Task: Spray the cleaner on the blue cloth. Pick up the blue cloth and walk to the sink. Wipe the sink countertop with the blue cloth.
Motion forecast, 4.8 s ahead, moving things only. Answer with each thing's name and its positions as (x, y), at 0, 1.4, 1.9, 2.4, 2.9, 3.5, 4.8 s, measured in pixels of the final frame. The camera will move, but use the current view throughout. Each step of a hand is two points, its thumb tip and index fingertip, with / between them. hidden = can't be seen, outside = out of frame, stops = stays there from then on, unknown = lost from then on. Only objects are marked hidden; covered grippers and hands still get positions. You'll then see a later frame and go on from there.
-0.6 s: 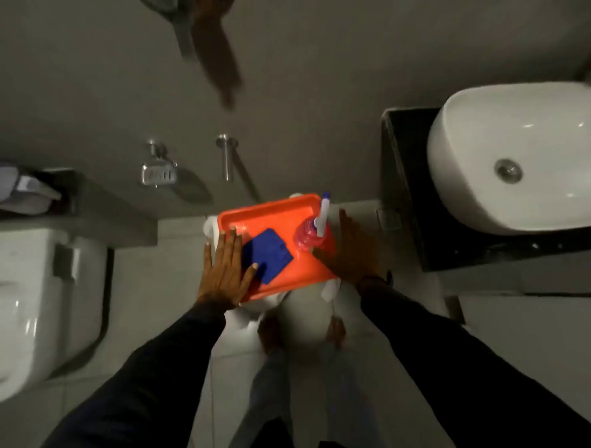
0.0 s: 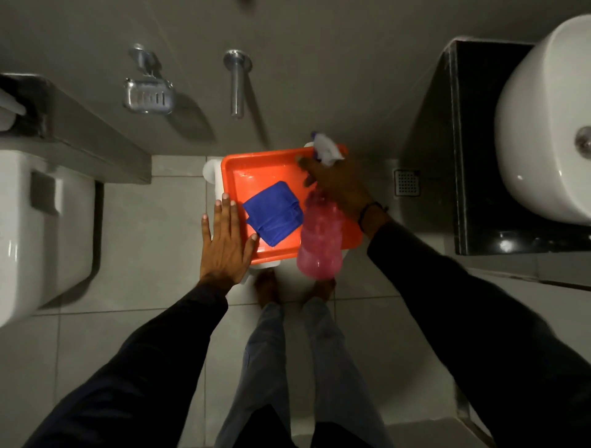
pink spray bottle: (322, 220) (333, 187) (339, 188) stops
blue cloth: (273, 212) (273, 212) (273, 212) (278, 217) (363, 260) (505, 248) outside
left hand: (254, 234)/(232, 204) (256, 235)/(232, 204) (257, 214)/(246, 189) (266, 214)/(262, 210) (351, 268)/(351, 269) (494, 252)/(478, 253) (586, 159)/(571, 122)
right hand: (301, 160)/(309, 159) (334, 168)/(339, 174) (303, 235)/(314, 237) (281, 219)/(289, 223) (383, 258)/(388, 264) (528, 248)/(534, 258) outside

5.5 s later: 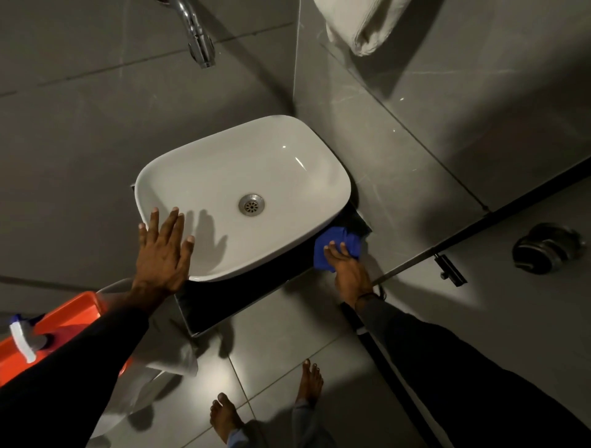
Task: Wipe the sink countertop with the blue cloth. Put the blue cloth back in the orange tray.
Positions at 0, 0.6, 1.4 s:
blue cloth: (336, 248) (200, 319) (152, 373)
left hand: (187, 239)/(176, 217) (161, 322)/(172, 326) (131, 384)/(129, 392)
right hand: (341, 271)/(326, 245) (215, 343)/(185, 318) (165, 370)/(174, 365)

